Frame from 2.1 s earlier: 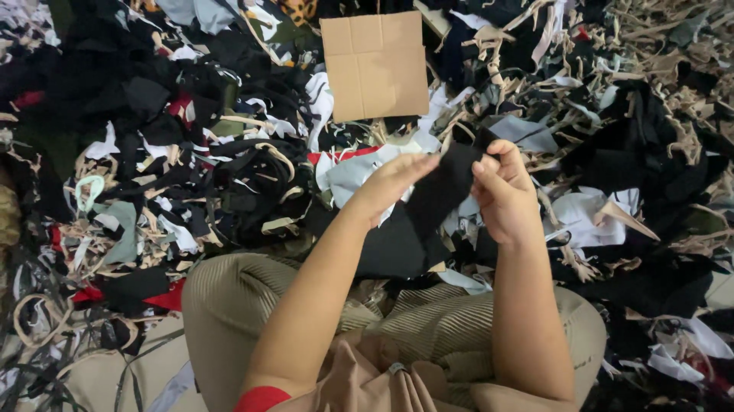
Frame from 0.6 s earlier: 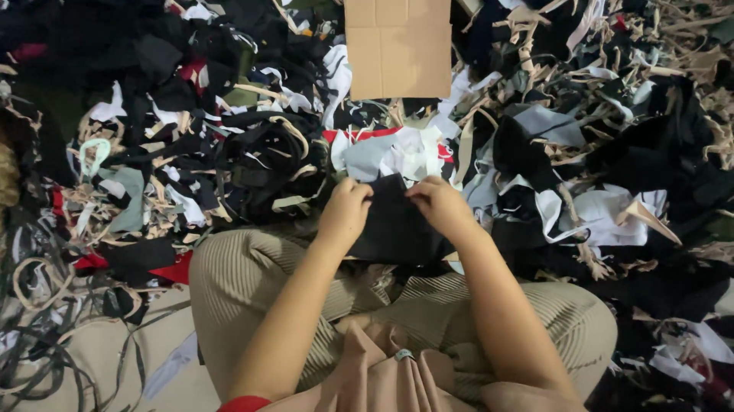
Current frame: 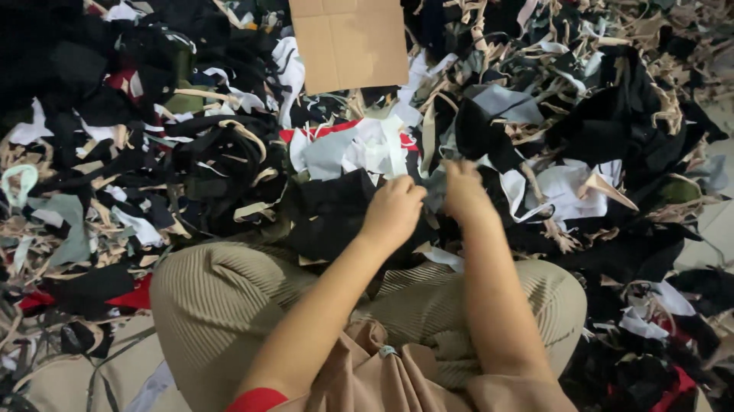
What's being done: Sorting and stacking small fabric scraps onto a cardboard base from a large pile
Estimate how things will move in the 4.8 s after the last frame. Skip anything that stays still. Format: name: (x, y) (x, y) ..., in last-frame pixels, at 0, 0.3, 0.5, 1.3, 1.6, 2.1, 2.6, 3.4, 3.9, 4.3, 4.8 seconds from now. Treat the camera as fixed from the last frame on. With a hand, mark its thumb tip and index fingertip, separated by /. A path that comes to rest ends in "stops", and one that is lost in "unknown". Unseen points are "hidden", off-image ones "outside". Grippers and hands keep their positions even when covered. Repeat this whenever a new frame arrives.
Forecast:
crumpled grey fabric scrap: (437, 189) (442, 189) (458, 163) (457, 142) (454, 148) (416, 174) (381, 158) (357, 206) (353, 219) (354, 222) (361, 220)
left hand: (418, 204)/(420, 196) (432, 192)/(436, 172) (457, 188)/(456, 140) (435, 137)/(441, 102) (460, 149)/(473, 128) (373, 182)/(383, 178) (404, 192)/(372, 98) (367, 201)/(346, 133) (328, 217)/(308, 186) (320, 214)/(312, 199) (328, 208)/(325, 196)
right hand: (441, 202)/(443, 168) (464, 182)/(457, 173) (468, 180)/(466, 157) (530, 179)/(529, 155) (425, 199)/(458, 98) (477, 127)/(491, 98) (478, 100)/(487, 66) (408, 170)/(395, 177) (383, 201)/(399, 191) (395, 211)/(414, 188) (402, 202)/(402, 194)

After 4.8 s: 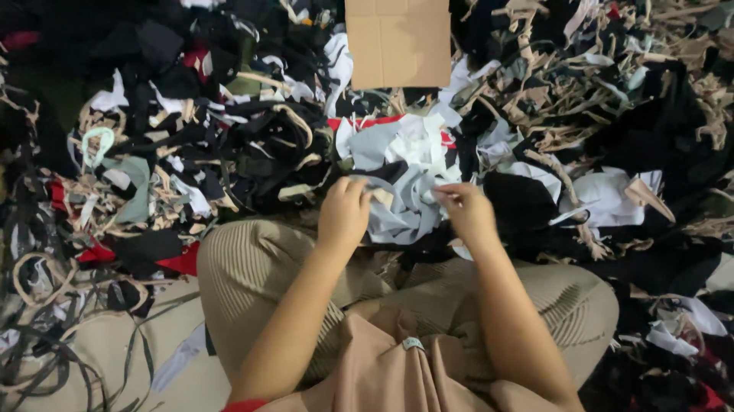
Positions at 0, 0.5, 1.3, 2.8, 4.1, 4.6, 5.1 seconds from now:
rounded black fabric scrap: (520, 200) (520, 200) (511, 147) (564, 107) hidden hidden hidden
narrow black fabric strip: hidden hidden hidden hidden (500, 185) (407, 208) (405, 211)
left hand: (368, 196)/(366, 185) (413, 213)/(416, 201) (524, 145)/(516, 124) (546, 113)/(565, 88) (489, 180)/(500, 155) (388, 196)/(372, 199) (371, 190)/(352, 175)
right hand: (438, 198)/(438, 190) (432, 207)/(425, 194) (552, 163)/(561, 128) (479, 194)/(483, 177) (461, 189)/(477, 164) (431, 209)/(433, 197) (437, 205)/(440, 201)

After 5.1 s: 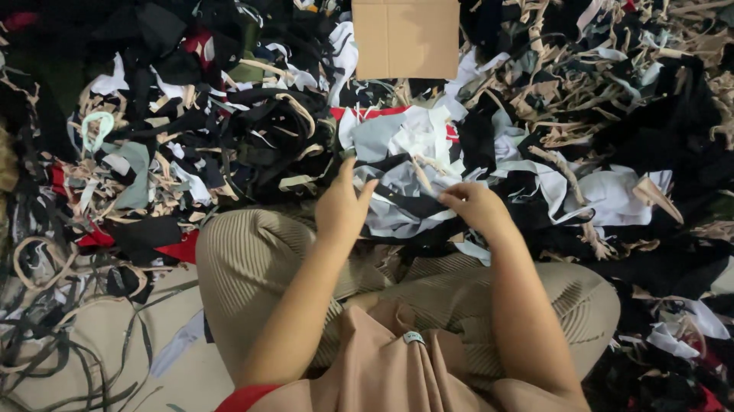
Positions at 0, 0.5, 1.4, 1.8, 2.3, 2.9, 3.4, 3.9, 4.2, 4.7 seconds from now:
narrow black fabric strip: (408, 204) (430, 207) (418, 207) (418, 207) (418, 207) (418, 207) (418, 207) (418, 207) hidden hidden
small white fabric scrap: hidden hidden (541, 175) (552, 167) (467, 177) (445, 168) (457, 136) (427, 189) (427, 202) (439, 191)
long black fabric strip: hidden hidden hidden hidden hidden hidden (479, 123) (479, 123) (479, 123) (502, 115)
left hand: (375, 181)/(356, 166) (433, 214)/(428, 180) (504, 202)/(500, 138) (476, 178)/(468, 174) (458, 165)/(454, 163) (441, 182)/(431, 180) (412, 146)/(409, 129) (407, 168)/(413, 153) (415, 210)/(405, 176) (463, 149)/(463, 158)
right hand: (441, 199)/(444, 195) (458, 195)/(452, 189) (528, 176)/(539, 156) (532, 140)/(546, 122) (449, 178)/(451, 151) (454, 175)/(462, 126) (469, 142)/(471, 129) (439, 190)/(438, 170) (430, 200)/(425, 185) (510, 121)/(513, 120)

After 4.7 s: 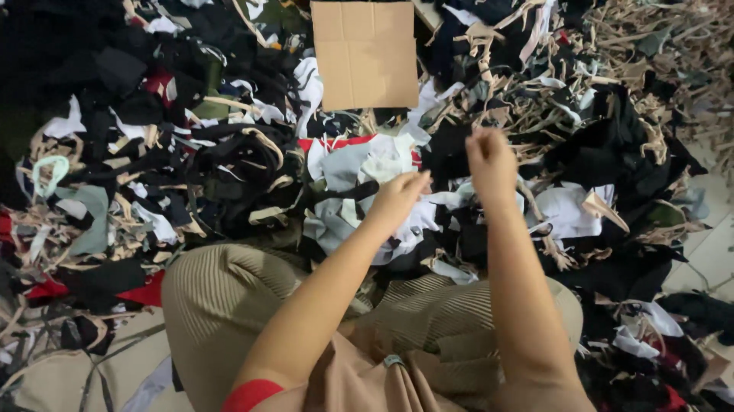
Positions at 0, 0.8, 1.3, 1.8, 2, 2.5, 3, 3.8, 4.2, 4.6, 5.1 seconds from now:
long black fabric strip: (452, 149) (402, 219) (372, 246) (364, 247) (363, 209) (356, 239) (365, 242) (377, 242) stops
left hand: (429, 173)/(430, 181) (393, 179)/(398, 172) (315, 234)/(312, 225) (289, 229)/(290, 220) (276, 208)/(279, 199) (268, 227)/(284, 225) (295, 249)/(318, 246) (312, 239)/(302, 251) (309, 245)/(301, 252) (340, 216)/(332, 220) (483, 219)/(487, 211)
right hand: (470, 144)/(473, 143) (438, 202)/(433, 201) (442, 240)/(442, 229) (444, 228)/(447, 226) (463, 201)/(453, 194) (443, 242)/(440, 240) (436, 245)/(434, 242) (441, 244)/(440, 237) (443, 248)/(441, 240) (460, 224)/(459, 216) (487, 233)/(490, 218)

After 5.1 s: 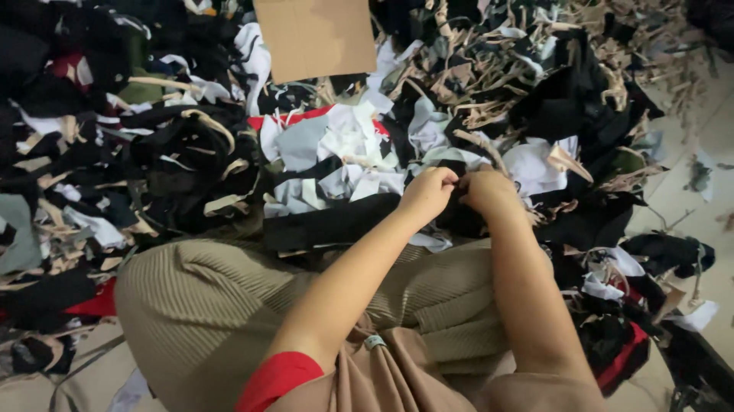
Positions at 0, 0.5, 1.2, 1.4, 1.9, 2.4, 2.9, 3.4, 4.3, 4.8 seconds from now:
small black fabric scrap: (461, 197) (499, 165) hidden hidden hidden hidden hidden hidden hidden hidden
broad white fabric scrap: (534, 167) (534, 167) (534, 167) (533, 171) (526, 183) (513, 179) (508, 177) (509, 197) hidden hidden
red fabric strip: hidden hidden hidden hidden hidden hidden hidden (567, 113) (523, 112) (502, 97)
left hand: (452, 186)/(456, 178) (501, 152)/(486, 155) (500, 153)/(502, 137) (492, 168)/(496, 157) (523, 157)/(508, 150) (495, 181)/(496, 175) (475, 182)/(488, 155) (506, 161)/(497, 151) (502, 134)/(494, 125) (476, 63)/(481, 45)
right hand: (458, 199)/(461, 184) (525, 141)/(526, 142) (535, 140)/(522, 138) (545, 165)/(578, 161) (514, 188)/(508, 172) (525, 172)/(525, 160) (533, 139)/(557, 110) (498, 176)/(500, 150) (510, 132)/(520, 121) (506, 156)/(532, 113)

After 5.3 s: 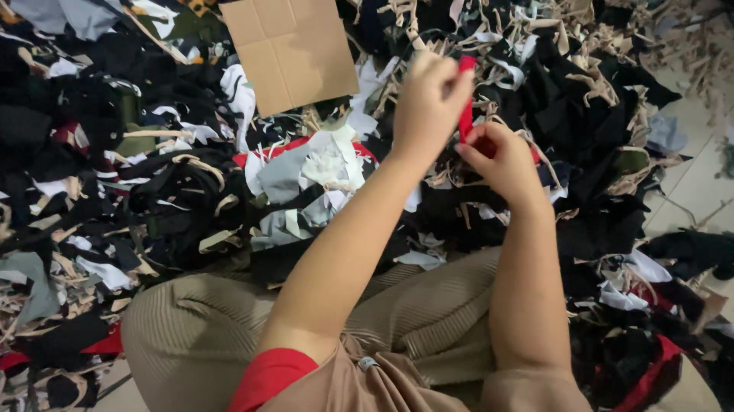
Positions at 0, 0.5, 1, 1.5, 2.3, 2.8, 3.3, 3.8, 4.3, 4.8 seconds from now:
red fabric strip: (467, 109) (434, 17) (408, 156) (344, 153) (284, 204) (296, 212) (294, 235) (287, 236) (281, 232) (292, 220)
left hand: (469, 71)/(459, 94) (437, 33)/(455, 29) (443, 118)/(446, 45) (313, 117)/(309, 113) (246, 208)/(240, 203) (263, 222)/(250, 198) (270, 235)/(257, 218) (258, 237)/(248, 213) (328, 233)/(305, 202) (329, 220)/(308, 194)
right hand: (460, 151)/(470, 148) (522, 127)/(521, 104) (439, 140)/(438, 134) (414, 177)/(419, 169) (371, 177)/(375, 167) (396, 167)/(412, 163) (392, 206)/(387, 182) (389, 208)/(384, 183) (334, 229)/(346, 188) (405, 156)/(411, 142)

